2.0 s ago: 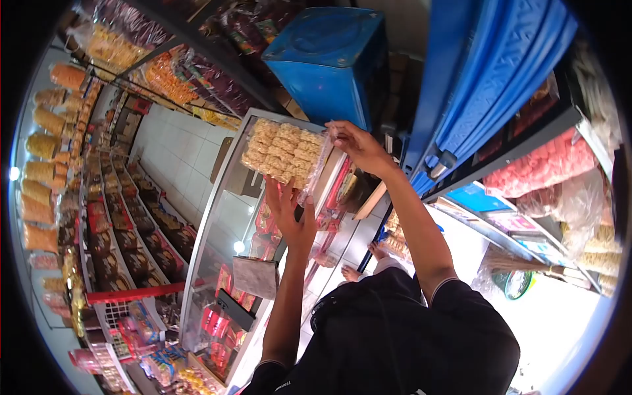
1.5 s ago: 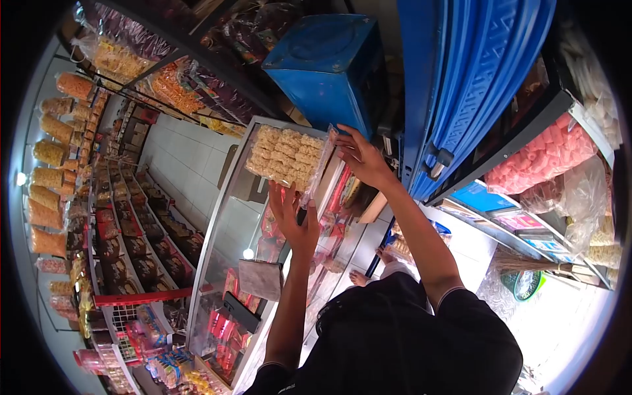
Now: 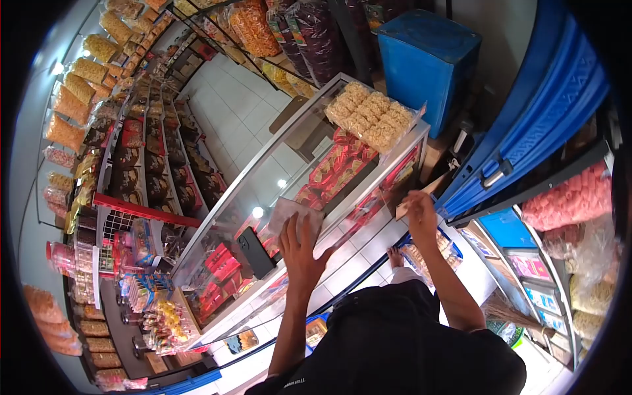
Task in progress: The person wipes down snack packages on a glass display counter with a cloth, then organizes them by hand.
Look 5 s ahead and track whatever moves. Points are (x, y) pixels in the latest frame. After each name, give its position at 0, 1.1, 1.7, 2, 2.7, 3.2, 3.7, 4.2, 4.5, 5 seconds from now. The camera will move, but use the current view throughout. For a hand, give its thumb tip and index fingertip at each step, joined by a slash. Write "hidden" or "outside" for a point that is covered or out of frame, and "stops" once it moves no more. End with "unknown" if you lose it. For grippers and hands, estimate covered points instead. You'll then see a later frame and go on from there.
grey cloth: (294, 219) (369, 297) (427, 294) (434, 294) (450, 295) (463, 296) (468, 291) (466, 290) (451, 300) (407, 327)
clear pack of rice crackers with label: (431, 240) (431, 240) (431, 240) (431, 240) (431, 240) (430, 238) (434, 249) (444, 314) (420, 332) (356, 360)
left hand: (321, 236)/(314, 221) (362, 304)/(373, 289) (413, 297)/(411, 292) (435, 296)/(428, 287) (425, 290)/(421, 287) (437, 246)/(421, 245) (436, 257)/(433, 254) (441, 341)/(427, 325) (401, 375)/(391, 340) (324, 361)/(361, 352)
right hand: (408, 203)/(411, 195) (374, 322)/(366, 294) (439, 288)/(437, 275) (437, 306)/(435, 296) (450, 292)/(449, 290) (465, 294)/(464, 292) (471, 290)/(470, 288) (472, 300)/(459, 293) (441, 314)/(429, 302) (371, 372)/(375, 355)

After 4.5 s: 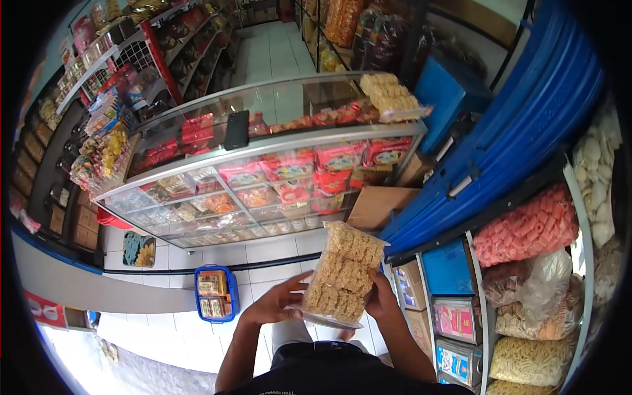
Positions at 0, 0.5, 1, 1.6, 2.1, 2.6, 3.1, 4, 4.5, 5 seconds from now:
grey cloth: (381, 276) (333, 226) (314, 193) (308, 105) (293, 149) (330, 86) (300, 93) (283, 171) (359, 114) (333, 108)
clear pack of rice crackers with label: (344, 275) (282, 220) (300, 186) (300, 139) (294, 120) (301, 131) (291, 132) (285, 113) (287, 128) (284, 124)
left hand: (302, 314)/(307, 271) (237, 225)/(281, 239) (253, 184)/(286, 176) (266, 150)/(292, 132) (261, 129)/(289, 118) (263, 142)/(289, 130) (258, 145)/(283, 128) (252, 124)/(280, 109) (262, 135)/(289, 126) unknown
right hand: (372, 270)/(360, 259) (285, 256)/(308, 220) (330, 220)/(295, 191) (305, 134)/(291, 101) (303, 161)/(291, 143) (330, 89)/(327, 90) (298, 115)/(287, 89) (297, 198)/(274, 164) (374, 109)/(357, 113) (331, 115)/(326, 104)

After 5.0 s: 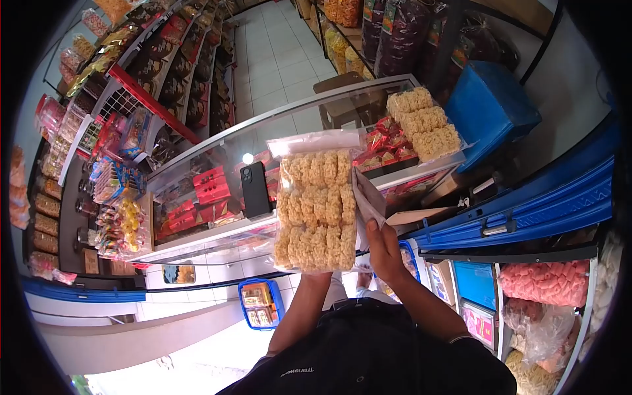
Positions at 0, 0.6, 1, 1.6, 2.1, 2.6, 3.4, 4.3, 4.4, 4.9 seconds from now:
grey cloth: (368, 205) (381, 259) (383, 186) (352, 248) (398, 221) (318, 194) (345, 277) (317, 253) (315, 256) (349, 210)
clear pack of rice crackers with label: (309, 203) (303, 196) (322, 213) (301, 193) (320, 215) (339, 224) (334, 210) (325, 194) (326, 195) (313, 196)
right hand: (367, 222)/(358, 196) (402, 239)/(383, 240) (384, 203)/(370, 187) (358, 271)/(344, 251) (428, 211)/(403, 202) (329, 221)/(301, 189) (352, 288)/(333, 276) (329, 283)/(298, 261) (327, 287)/(300, 265) (360, 211)/(334, 186)

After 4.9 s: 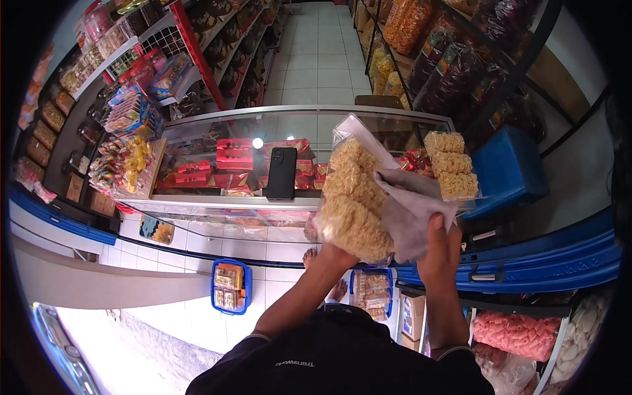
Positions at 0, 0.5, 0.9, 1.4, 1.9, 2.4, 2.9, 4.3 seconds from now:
grey cloth: (415, 214) (366, 219) (401, 222) (350, 208) (401, 239) (416, 228) (416, 239) (367, 202)
clear pack of rice crackers with label: (355, 196) (351, 167) (341, 158) (332, 155) (334, 166) (376, 207) (377, 217) (350, 222)
left hand: (334, 194)/(365, 180) (363, 196)/(374, 171) (323, 153)/(357, 139) (356, 176)/(369, 158) (311, 166)/(349, 148) (347, 205)/(341, 175) (325, 203)/(332, 188) (312, 215)/(345, 203)
right hand: (427, 217)/(404, 191) (369, 258)/(348, 234) (398, 257)/(381, 225) (365, 243)/(335, 216) (406, 252)/(403, 236) (427, 225)/(408, 220) (410, 245)/(396, 229) (363, 236)/(345, 200)

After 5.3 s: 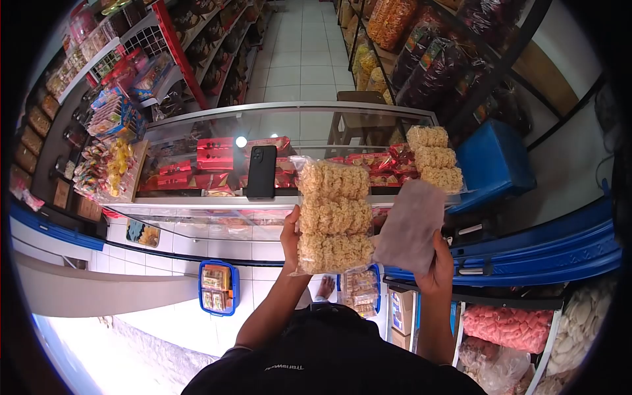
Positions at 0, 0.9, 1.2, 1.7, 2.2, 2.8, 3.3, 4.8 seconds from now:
grey cloth: (411, 226) (354, 264) (386, 207) (336, 239) (397, 174) (369, 237) (365, 271) (268, 267)
clear pack of rice crackers with label: (335, 216) (339, 214) (337, 218) (335, 207) (349, 215) (342, 200) (344, 211) (273, 197)
left hand: (294, 207)/(323, 197) (295, 210)/(330, 199) (297, 210)/(333, 199) (289, 209)/(328, 199) (303, 206)/(332, 191) (299, 196)/(325, 181) (300, 206)/(331, 186) (228, 189)/(264, 174)
right hand: (439, 228)/(422, 215) (365, 286)/(337, 269) (387, 235)/(374, 216) (341, 267)/(313, 240) (391, 209)/(385, 179) (370, 269)/(358, 233) (365, 291)/(343, 285) (279, 299)/(250, 271)

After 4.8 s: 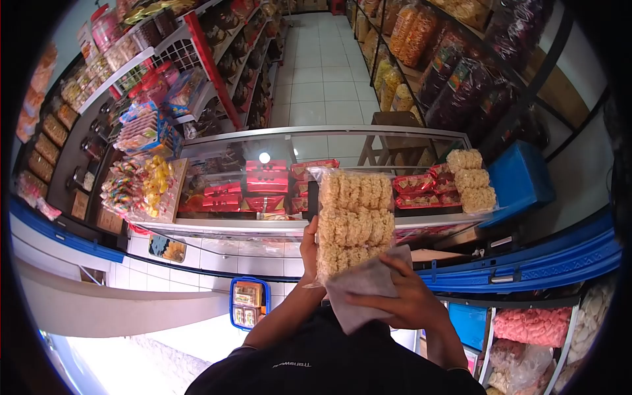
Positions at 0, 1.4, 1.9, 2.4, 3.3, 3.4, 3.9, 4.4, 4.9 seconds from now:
grey cloth: (365, 289) (436, 237) (377, 277) (343, 258) (400, 224) (409, 223) (411, 209) (369, 253) (381, 212)
clear pack of rice crackers with label: (355, 225) (373, 232) (369, 224) (388, 224) (359, 258) (358, 258) (376, 283) (372, 285) (340, 278)
left hand: (308, 218)/(346, 203) (370, 271)/(364, 238) (368, 271)/(362, 235) (363, 276)/(369, 252) (355, 291)/(357, 255) (352, 292)/(355, 254) (343, 313)/(356, 269) (333, 313)/(344, 263) (314, 312)/(320, 270)
right hand: (372, 316)/(353, 296) (421, 261)/(422, 242) (372, 293)/(366, 263) (340, 290)/(330, 256) (418, 238)/(389, 226) (426, 239)/(400, 227) (433, 229)/(406, 221) (412, 258)/(365, 262) (386, 209)/(380, 203)

